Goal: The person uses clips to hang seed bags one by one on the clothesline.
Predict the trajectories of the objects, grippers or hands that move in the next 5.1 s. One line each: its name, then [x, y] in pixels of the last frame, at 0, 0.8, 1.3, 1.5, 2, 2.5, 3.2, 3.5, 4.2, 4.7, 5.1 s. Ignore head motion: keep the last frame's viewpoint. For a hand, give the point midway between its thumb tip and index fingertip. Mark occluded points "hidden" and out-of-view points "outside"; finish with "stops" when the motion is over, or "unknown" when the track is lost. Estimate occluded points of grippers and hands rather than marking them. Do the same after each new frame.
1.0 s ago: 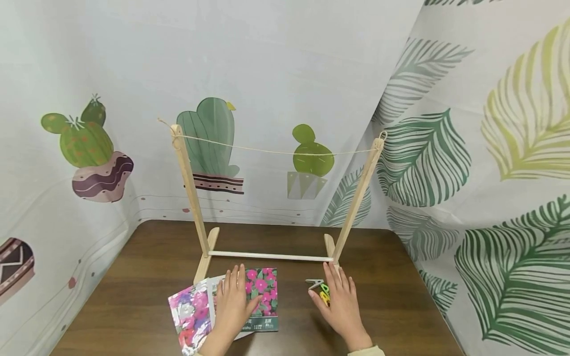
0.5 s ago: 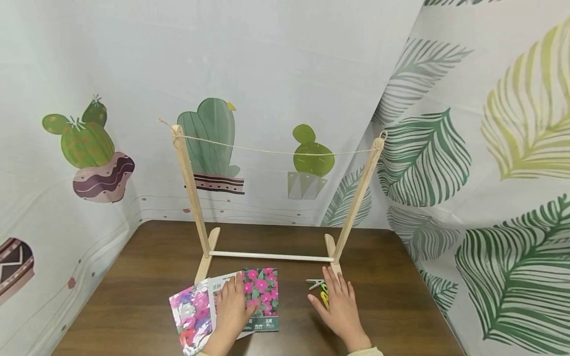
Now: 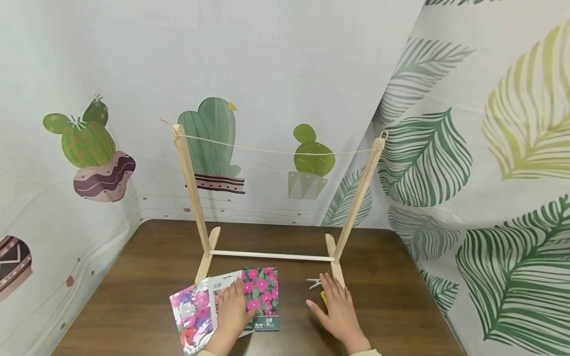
green seed packet with pink flowers: [262, 299] [262, 299] [262, 299] [262, 299] [262, 299] [262, 300] [261, 299] [261, 297] [262, 295] [259, 291] [256, 287]
yellow clothespin: [323, 297] [323, 297] [323, 297] [323, 297] [326, 300] [327, 301] [330, 303] [331, 301] [331, 295] [330, 290] [330, 287]
left hand: [249, 296] [249, 303] [248, 306] [249, 307] [249, 307] [248, 307] [239, 300] [241, 299] [242, 295] [240, 292] [239, 288]
right hand: [316, 290] [315, 297] [322, 296] [325, 297] [325, 305] [329, 304] [337, 308] [338, 304] [337, 298] [336, 292] [334, 288]

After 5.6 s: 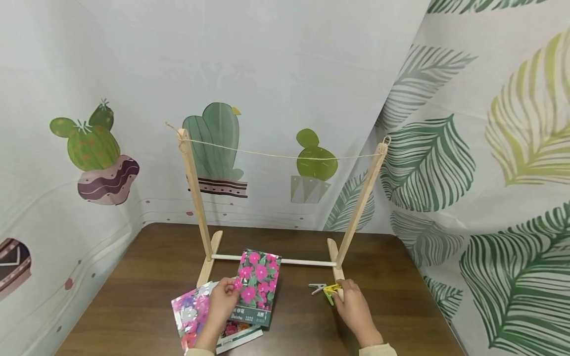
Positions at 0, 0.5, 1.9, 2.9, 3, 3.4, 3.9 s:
green seed packet with pink flowers: [256, 288] [253, 280] [244, 260] [234, 247] [232, 245] [228, 237] [227, 231]
yellow clothespin: [333, 288] [330, 284] [325, 268] [314, 252] [312, 250] [305, 244] [300, 235]
left hand: [239, 289] [235, 283] [224, 261] [213, 247] [211, 246] [205, 238] [204, 230]
right hand: [336, 288] [335, 284] [327, 267] [317, 253] [315, 251] [307, 245] [302, 236]

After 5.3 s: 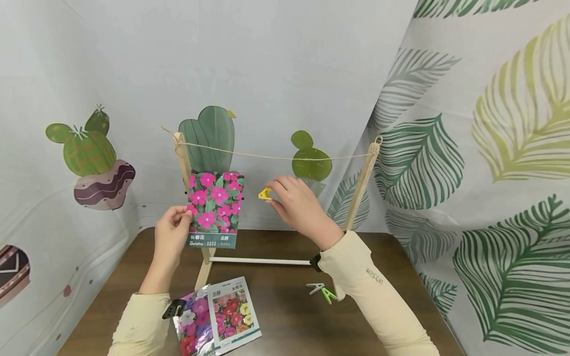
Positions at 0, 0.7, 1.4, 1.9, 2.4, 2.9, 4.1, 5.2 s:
green seed packet with pink flowers: [215, 211] [214, 199] [213, 191] [211, 189] stops
yellow clothespin: [265, 194] [251, 170] [237, 146] [223, 139] [217, 139] [216, 142] [216, 144] [216, 149]
left hand: [191, 212] [189, 198] [189, 191] [188, 188] [186, 188] [188, 188] [189, 189] [190, 183]
right hand: [268, 194] [254, 169] [239, 145] [224, 137] [218, 138] [216, 141] stops

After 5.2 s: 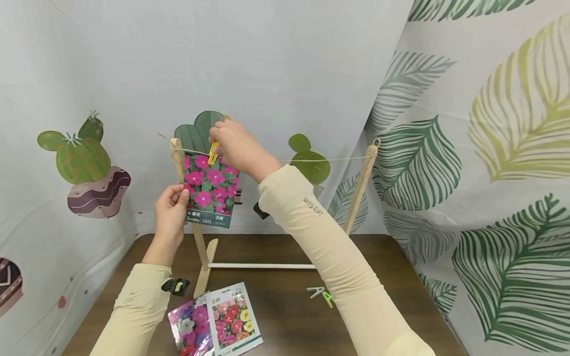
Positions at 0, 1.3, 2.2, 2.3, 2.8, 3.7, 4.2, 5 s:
left hand: [187, 189] [188, 193] [189, 198] [188, 198] [187, 202] [193, 223] [203, 238] [218, 271]
right hand: [212, 148] [210, 151] [215, 153] [218, 153] [234, 162] [264, 199] [281, 212] [302, 234]

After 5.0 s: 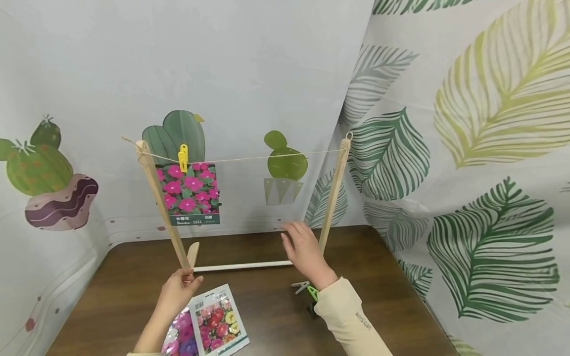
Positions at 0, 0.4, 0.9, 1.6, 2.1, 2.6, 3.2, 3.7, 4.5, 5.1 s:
green clothespin: [313, 293] [313, 293] [313, 293] [313, 293] [313, 293] [312, 291] [312, 292] [312, 291] [313, 287] [313, 278]
left hand: [197, 276] [198, 297] [203, 311] [204, 322] [205, 329] stops
right hand: [282, 232] [296, 243] [308, 262] [314, 283] [315, 291] [315, 297] [314, 298] [316, 297] [317, 290] [317, 280]

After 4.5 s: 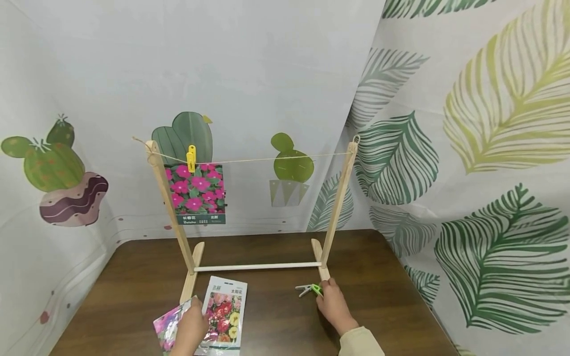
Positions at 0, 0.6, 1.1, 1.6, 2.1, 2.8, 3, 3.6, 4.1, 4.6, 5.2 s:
white seed packet with multicolored flowers: [222, 316] [224, 314] [229, 303] [231, 290] [234, 269] [234, 245] [235, 240] [239, 226] [240, 218] [245, 208] [248, 202]
green clothespin: [317, 290] [318, 281] [315, 268] [311, 256] [306, 243] [302, 232] [300, 228] [297, 216] [291, 206] [285, 185] [282, 170]
left hand: [202, 313] [207, 310] [211, 297] [212, 286] [213, 267] [215, 246] [216, 240] [218, 227] [221, 218] [225, 208] [227, 203]
right hand: [321, 294] [321, 283] [319, 270] [314, 257] [310, 244] [306, 234] [305, 231] [302, 219] [297, 208] [293, 187] [291, 170]

